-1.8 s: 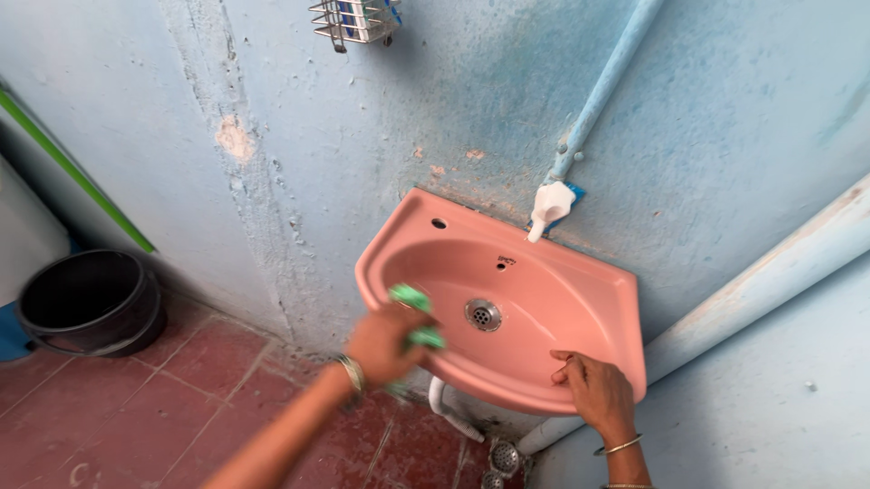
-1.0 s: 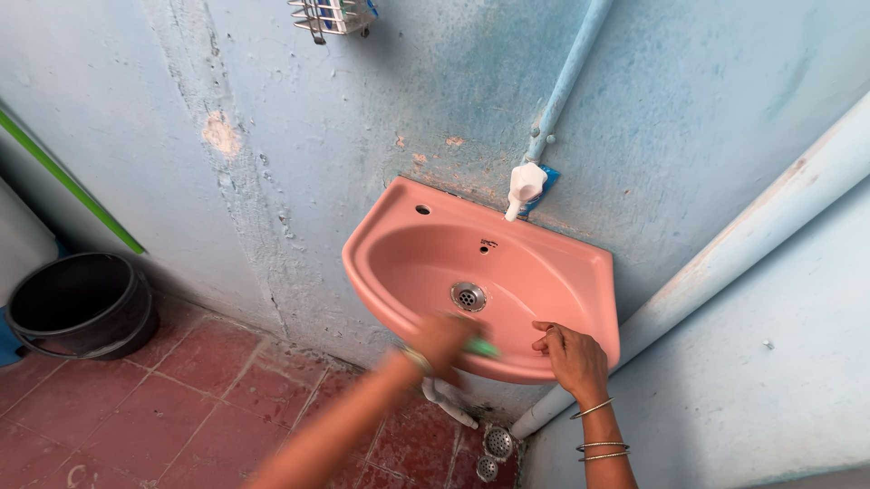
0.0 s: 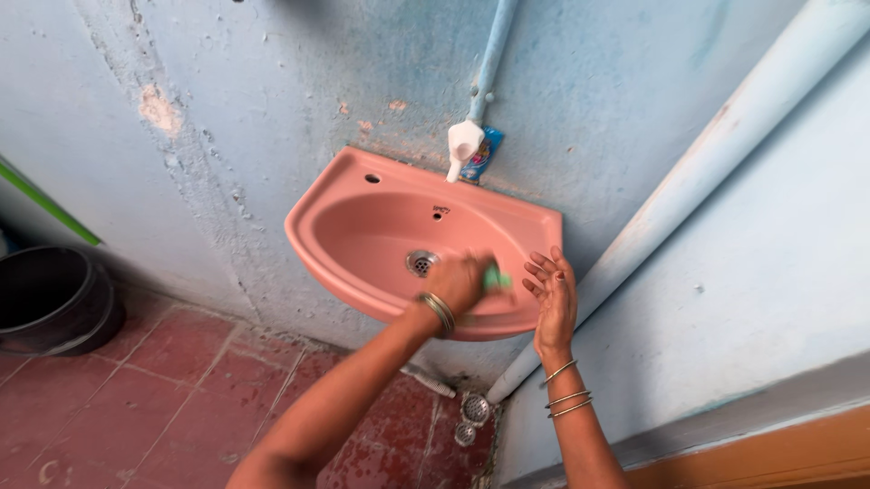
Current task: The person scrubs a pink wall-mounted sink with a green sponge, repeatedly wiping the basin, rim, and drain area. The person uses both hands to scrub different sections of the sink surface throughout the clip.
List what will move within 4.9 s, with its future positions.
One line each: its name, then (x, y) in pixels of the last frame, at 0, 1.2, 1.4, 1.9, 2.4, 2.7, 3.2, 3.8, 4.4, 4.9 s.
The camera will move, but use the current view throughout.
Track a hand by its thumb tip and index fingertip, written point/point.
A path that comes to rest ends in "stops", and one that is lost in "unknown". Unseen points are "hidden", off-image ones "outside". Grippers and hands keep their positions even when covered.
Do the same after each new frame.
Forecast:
green sponge: (493, 277) (546, 233) (545, 297) (537, 280) (520, 249) (490, 306) (501, 305) (520, 326) (416, 313) (484, 324)
left hand: (508, 293)/(486, 270) (421, 282)/(398, 271) (420, 282)/(398, 273) (418, 281)/(398, 271) (416, 280)/(399, 269) (415, 278)/(400, 272) (413, 273)/(407, 270) (361, 250)/(348, 266) stops
right hand: (557, 274)/(550, 248) (529, 245)/(526, 231) (526, 311)/(532, 286) (526, 284)/(539, 269) (512, 265)/(505, 247) (490, 308)/(489, 305) (493, 311)/(503, 302) (506, 329)/(517, 312) (399, 318)/(420, 295) (481, 323)/(499, 311)

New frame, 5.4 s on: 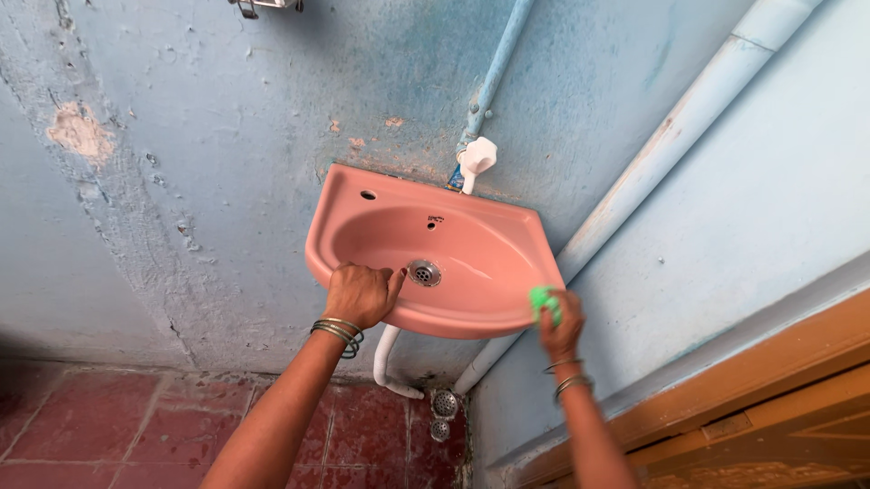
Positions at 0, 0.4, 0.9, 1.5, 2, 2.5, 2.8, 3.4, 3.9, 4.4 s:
green sponge: (545, 303) (398, 310) (537, 305) (521, 208) (545, 258) (458, 305) (459, 322) (363, 305) (328, 257) (332, 206)
left hand: (400, 270)/(383, 292) (400, 264)/(394, 271) (432, 306)/(399, 303) (468, 332)/(428, 313) (468, 330)/(427, 319) (442, 321)/(431, 313) (330, 277)/(326, 253) (238, 285)/(256, 272) (274, 252)/(293, 238) (337, 246)/(310, 220)
right hand: (543, 303)/(549, 291) (374, 326)/(396, 298) (527, 307)/(542, 294) (512, 219)/(532, 214) (532, 264)/(537, 264) (449, 315)/(462, 295) (463, 327)/(450, 303) (375, 313)/(345, 288) (331, 275)/(317, 251) (328, 225)/(323, 194)

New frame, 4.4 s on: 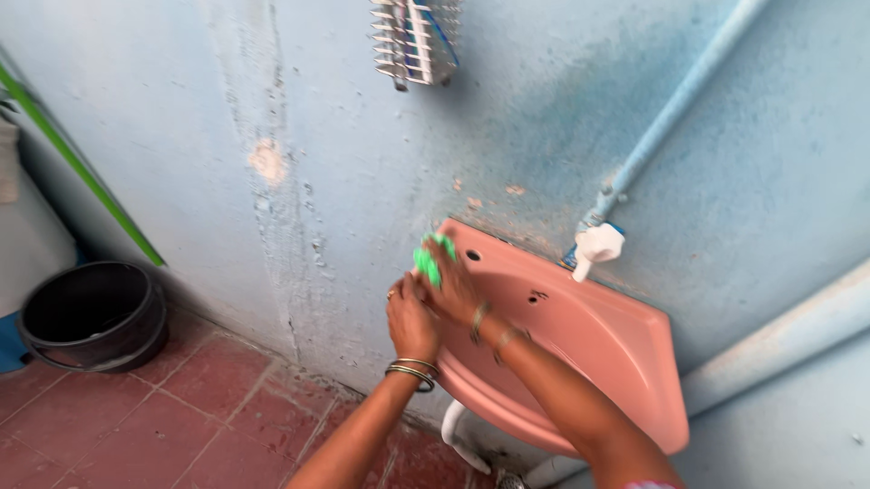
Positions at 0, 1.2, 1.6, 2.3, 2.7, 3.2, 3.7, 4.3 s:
green sponge: (432, 259) (547, 312) (476, 310) (557, 381) (473, 407) (503, 430) (615, 462) (524, 429)
left hand: (424, 303)/(406, 271) (426, 300)/(424, 280) (425, 308)/(425, 286) (433, 297)/(427, 277) (451, 336)/(434, 350) (451, 358)/(437, 363) (491, 402)/(492, 374) (514, 474)/(560, 423)
right hand: (424, 277)/(428, 245) (556, 335)/(534, 300) (490, 331)/(466, 310) (541, 409)/(528, 380) (460, 410)/(480, 384) (469, 435)/(502, 405) (595, 481)/(609, 440) (506, 460)/(513, 403)

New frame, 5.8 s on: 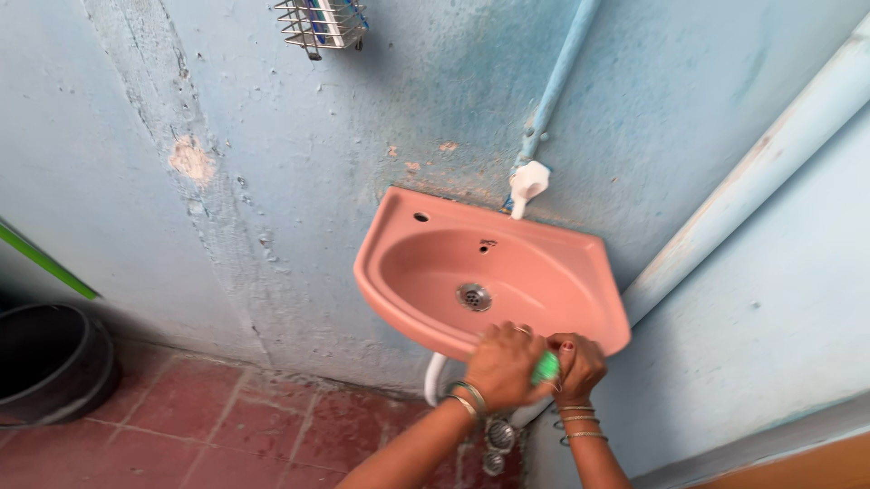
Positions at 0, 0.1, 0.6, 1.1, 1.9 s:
green sponge: (544, 365) (558, 366) (480, 362) (501, 353) (441, 339)
left hand: (548, 378)/(532, 340) (570, 379)/(556, 341) (492, 363)/(479, 345) (512, 356)/(502, 343) (456, 350)/(449, 333)
right hand: (570, 339)/(552, 345) (574, 336)/(557, 339) (607, 343)/(593, 321) (616, 333)/(596, 330) (558, 342)/(552, 348)

